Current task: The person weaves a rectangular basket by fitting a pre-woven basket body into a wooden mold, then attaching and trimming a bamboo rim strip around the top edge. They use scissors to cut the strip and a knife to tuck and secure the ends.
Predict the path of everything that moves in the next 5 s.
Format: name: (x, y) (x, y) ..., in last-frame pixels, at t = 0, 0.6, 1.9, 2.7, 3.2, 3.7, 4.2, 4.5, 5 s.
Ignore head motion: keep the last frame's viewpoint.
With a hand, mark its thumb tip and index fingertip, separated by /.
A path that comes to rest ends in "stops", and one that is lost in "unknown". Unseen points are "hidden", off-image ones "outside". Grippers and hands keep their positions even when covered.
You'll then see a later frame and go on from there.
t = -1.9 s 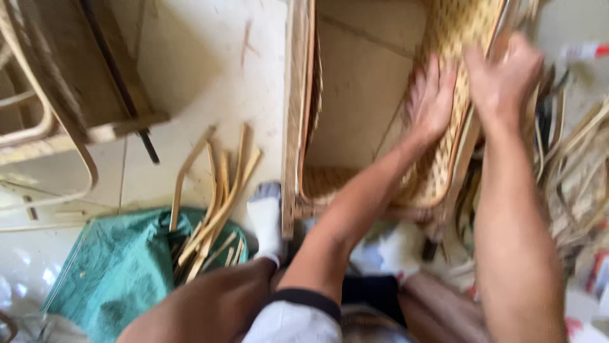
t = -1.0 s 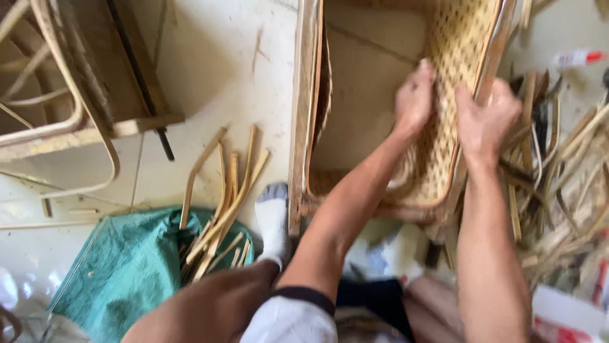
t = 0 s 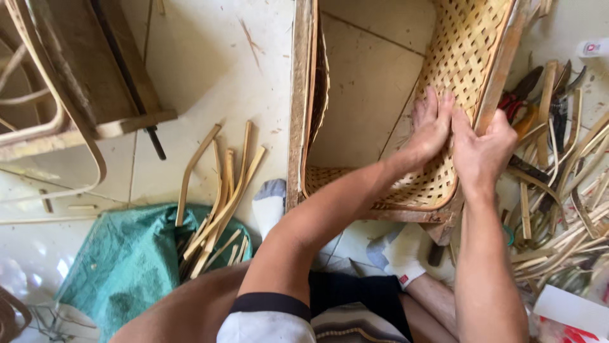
wooden mold with woven basket body: (395, 95) (405, 95) (393, 86) (391, 66) (356, 54) (352, 34) (374, 44) (388, 91) (400, 76)
long pale bamboo rim strip: hidden hidden hidden hidden hidden hidden hidden outside (465, 146)
left hand: (450, 98)/(427, 88) (455, 37)/(450, 26) (348, 155)/(378, 117) (309, 65)/(287, 35) (318, 109)/(268, 95) (205, 194)/(179, 172) (92, 166)/(71, 148) outside outside
right hand: (460, 108)/(468, 108) (464, 108)/(468, 109) (447, 108)/(507, 94) (449, 109)/(453, 116) outside (339, 140)/(358, 84) (368, 154)/(358, 120) (401, 162)/(417, 90) outside

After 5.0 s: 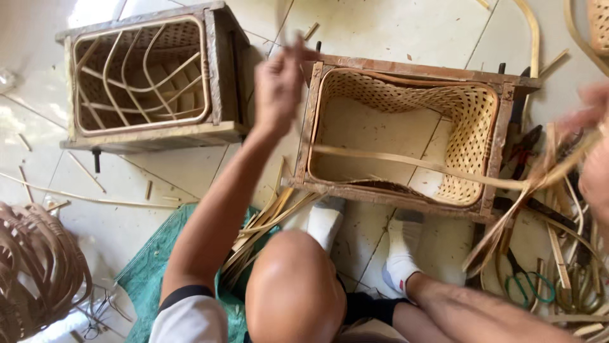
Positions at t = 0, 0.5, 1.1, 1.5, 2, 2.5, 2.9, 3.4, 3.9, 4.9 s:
long pale bamboo rim strip: (457, 174) (439, 154) (408, 164) (459, 99) (460, 106) (461, 102) (444, 106) (444, 110) (437, 105) (444, 111)
brownish bamboo strip: (514, 210) (553, 159) (74, 114) hidden hidden hidden hidden hidden hidden hidden
left hand: (307, 50)/(315, 50) (461, 199)/(452, 152) (204, 129)/(155, 116) (366, 173)/(363, 163) (364, 155)/(362, 150) (404, 101)/(416, 92) (385, 112)/(399, 97) (389, 120)/(396, 115) (386, 113)/(396, 103) (326, 192)/(323, 188)
right hand: (591, 98)/(589, 92) outside (580, 131)/(567, 136) (521, 139)/(517, 127) (509, 142)/(515, 150) (509, 136)/(513, 148) (483, 119)/(498, 134) (480, 122)/(533, 103) (485, 130)/(517, 125) (357, 186)/(370, 182)

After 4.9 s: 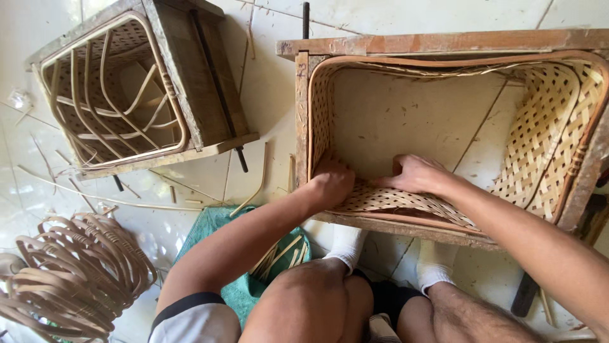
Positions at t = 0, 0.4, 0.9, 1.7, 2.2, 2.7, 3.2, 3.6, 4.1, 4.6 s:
wooden mold with woven basket body: (452, 141) (452, 141) (452, 141) (452, 141) (445, 132) (430, 149) (448, 139) (453, 135) (439, 137) (430, 133)
long pale bamboo rim strip: (495, 69) (489, 65) (481, 79) (481, 65) (471, 71) (485, 87) stops
left hand: (346, 183)/(341, 177) (345, 186)/(341, 180) (398, 210)/(405, 191) (399, 227)/(420, 198) (398, 221)/(415, 202) (427, 230)/(418, 173) (404, 229)/(415, 212) (414, 205)/(411, 173) (425, 68)/(408, 26) (430, 55)/(415, 21)
right hand: (378, 182)/(395, 168) (377, 187)/(401, 187) (402, 226)/(398, 202) (422, 71)/(419, 70) (431, 80)/(431, 84) (479, 146)/(488, 115) (445, 231)/(438, 210) (455, 234)/(452, 185) (462, 64)/(472, 35) (464, 68)/(491, 14)

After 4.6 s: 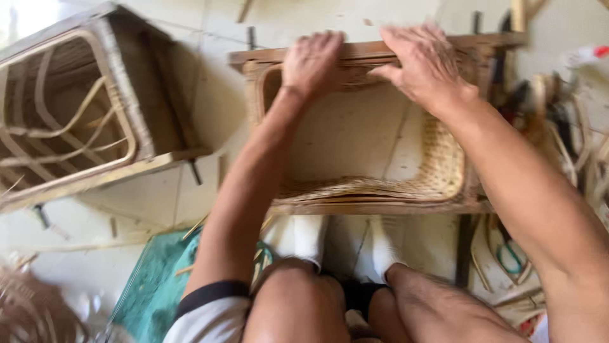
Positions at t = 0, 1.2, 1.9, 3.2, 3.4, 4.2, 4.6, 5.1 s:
wooden mold with woven basket body: (364, 129) (352, 130) (352, 130) (345, 119) (344, 117) (343, 121) (346, 119) (360, 121)
green-handled scissors: (507, 252) (507, 252) (565, 230) (387, 80) (381, 80) (364, 82) (449, 79) (440, 73)
left hand: (355, 64)/(339, 36) (316, 145)/(322, 116) (320, 116)/(312, 80) (262, 117)/(254, 84) (261, 124)/(242, 91) (260, 122)/(240, 95) (258, 120)/(245, 93) (266, 120)/(254, 91)
right hand: (380, 68)/(393, 25) (510, 226)/(515, 221) (548, 225)/(573, 225) (388, 98)/(420, 77) (387, 98)/(422, 72) (355, 94)/(393, 75) (443, 94)/(477, 80) (433, 85)/(468, 61)

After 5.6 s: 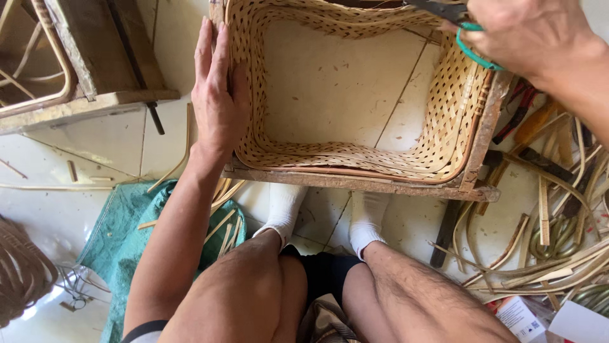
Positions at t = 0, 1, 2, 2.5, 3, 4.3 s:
wooden mold with woven basket body: (362, 86) (352, 93) (345, 87) (342, 96) (344, 97) (337, 96)
green-handled scissors: (463, 27) (433, 35) (397, 34) (461, 170) (501, 256) (501, 256)
left hand: (238, 63)/(223, 21) (228, 65)/(213, 25) (223, 64)/(203, 25) (318, 56)/outside (369, 20)/outside (341, 26)/outside
right hand: (463, 38)/(498, 16) (449, 30)/(479, 33) (395, 46)/(445, 31) (500, 134)/(534, 135) (520, 261)/(547, 284) (536, 46)/(542, 45)

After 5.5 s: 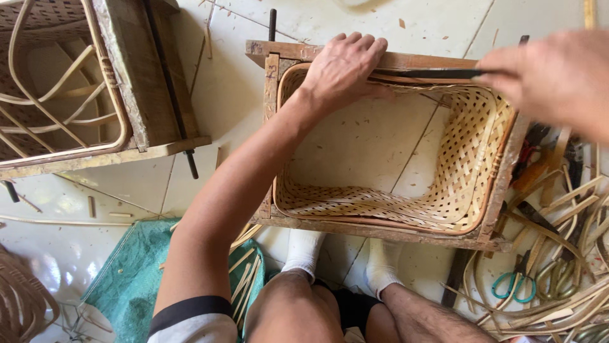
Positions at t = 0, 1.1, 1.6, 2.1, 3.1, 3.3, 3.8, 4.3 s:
left hand: (387, 96)/(371, 44) (393, 84)/(377, 43) unknown
right hand: (487, 84)/(496, 86) (539, 101)/(548, 100) unknown

